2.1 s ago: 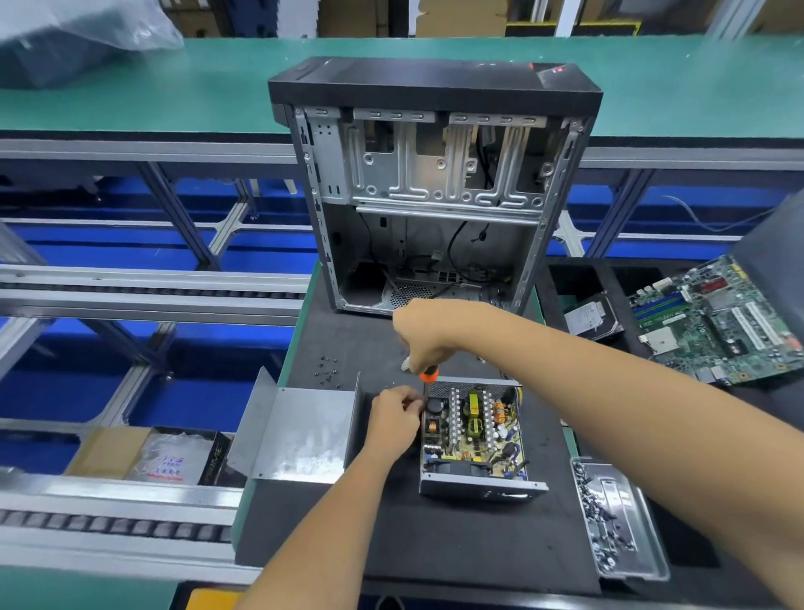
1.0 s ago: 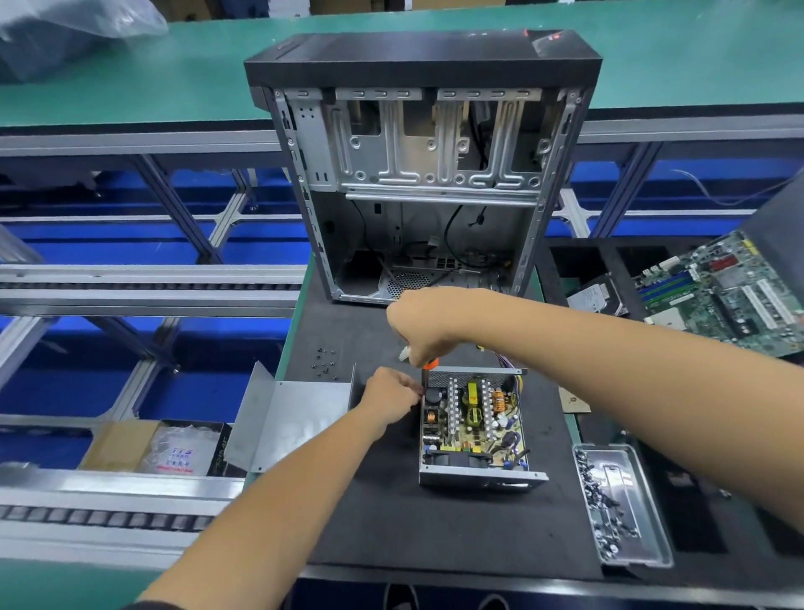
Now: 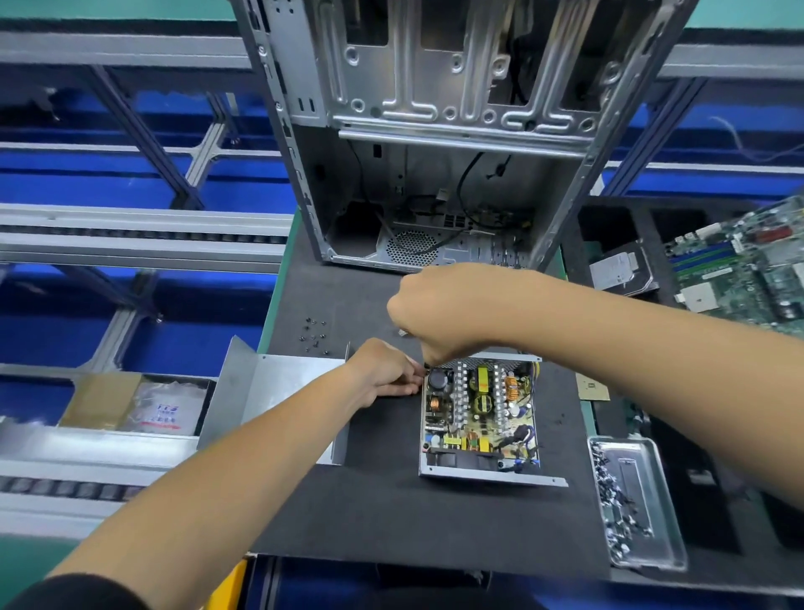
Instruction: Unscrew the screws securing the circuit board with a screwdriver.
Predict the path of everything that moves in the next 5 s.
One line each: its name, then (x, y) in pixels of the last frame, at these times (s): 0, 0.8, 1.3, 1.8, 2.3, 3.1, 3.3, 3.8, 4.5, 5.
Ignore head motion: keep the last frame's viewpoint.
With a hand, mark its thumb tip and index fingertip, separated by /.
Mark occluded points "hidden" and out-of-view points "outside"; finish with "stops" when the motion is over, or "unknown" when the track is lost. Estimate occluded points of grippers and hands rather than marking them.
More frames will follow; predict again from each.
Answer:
orange and black screwdriver: (426, 366) (426, 360) (426, 359) (432, 347) (432, 345) (433, 353) (429, 356) (437, 350) (437, 346) (433, 353)
right hand: (415, 332)/(412, 323) (427, 330)/(440, 310) (425, 333)/(435, 312) (423, 322)/(431, 313) (434, 332)/(424, 335) (426, 332)/(442, 327) (429, 339)/(427, 341) (400, 297)/(457, 317) (443, 333)/(414, 310) (428, 332)/(426, 312)

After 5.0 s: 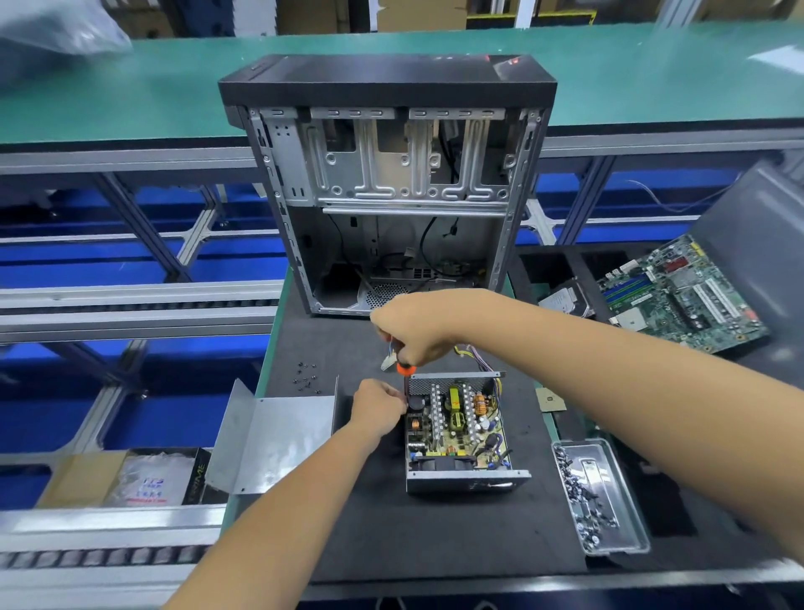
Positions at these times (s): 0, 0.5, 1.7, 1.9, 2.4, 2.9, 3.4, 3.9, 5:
right hand: (400, 351)/(398, 336) (395, 351)/(390, 338) (398, 348)/(386, 339) (386, 357)/(390, 344) (392, 346)/(404, 337) (401, 359)/(396, 345) (403, 354)/(394, 340) (391, 353)/(398, 339) (396, 335)/(408, 343)

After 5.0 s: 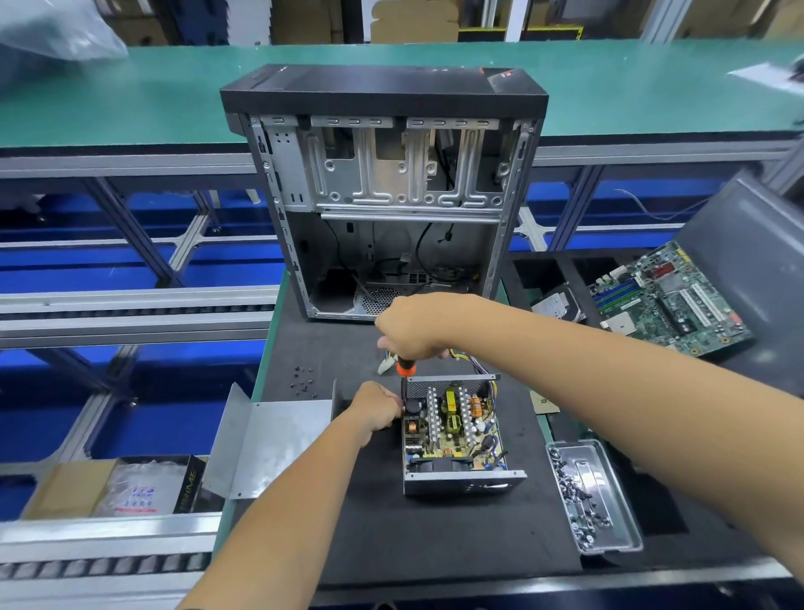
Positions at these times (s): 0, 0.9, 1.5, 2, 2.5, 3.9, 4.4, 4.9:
right hand: (394, 338)/(405, 346) (388, 352)/(399, 341) (410, 344)/(394, 342) (399, 352)/(402, 339) (407, 348)/(393, 349) (382, 364)/(403, 348) (389, 362)/(403, 350) (388, 346)/(406, 342)

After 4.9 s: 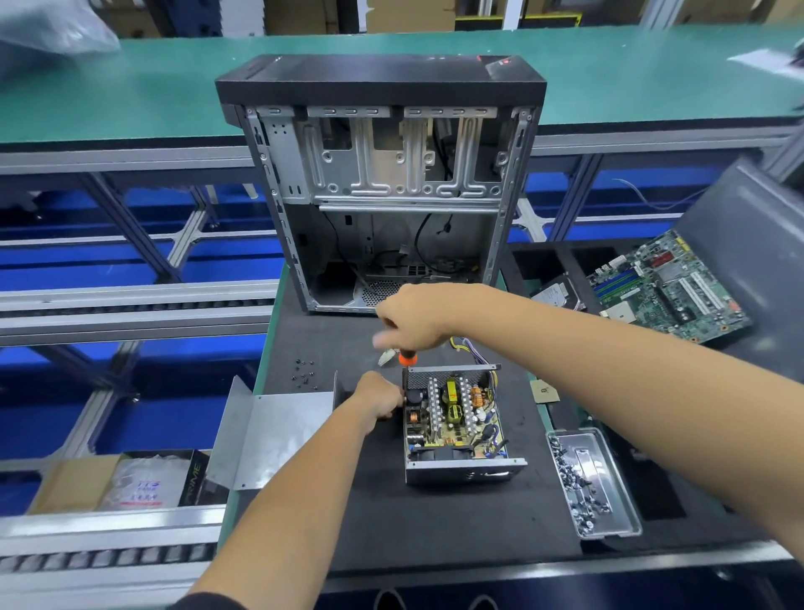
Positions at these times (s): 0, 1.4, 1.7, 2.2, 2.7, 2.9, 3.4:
orange and black screwdriver: (407, 360) (407, 360) (406, 360) (405, 358) (404, 311) (390, 292) (392, 315)
left hand: (396, 396)/(402, 392) (400, 402)/(400, 398) (402, 403)/(398, 394) (401, 400)/(402, 397) (379, 364)/(384, 367) (340, 339)/(351, 339) (323, 354)/(331, 357)
right hand: (388, 337)/(406, 333) (396, 329)/(409, 325) (397, 335)/(406, 327) (398, 337)/(410, 326) (398, 282)/(408, 280) (394, 261)/(399, 261) (395, 295)/(399, 291)

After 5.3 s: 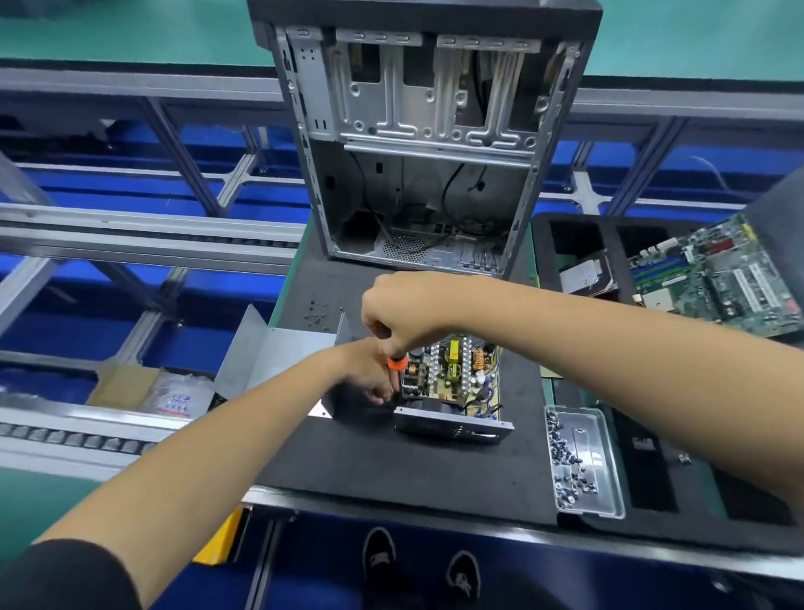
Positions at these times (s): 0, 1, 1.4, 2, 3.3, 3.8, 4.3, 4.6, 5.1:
left hand: (382, 393)/(390, 385) (395, 407)/(393, 410) (397, 408)/(400, 409) (399, 407)/(401, 407) (400, 404)/(398, 409) (399, 406)/(394, 404) (391, 402)/(394, 405) (385, 403)/(391, 404) (384, 405)/(391, 404)

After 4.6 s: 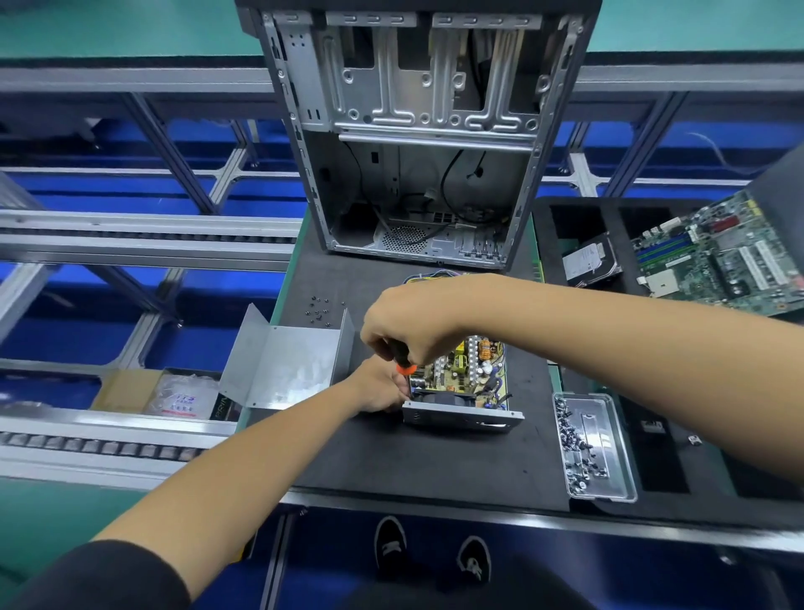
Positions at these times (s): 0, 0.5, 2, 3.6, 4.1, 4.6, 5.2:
right hand: (404, 354)/(390, 350) (396, 355)/(390, 333) (386, 337)/(402, 333) unknown

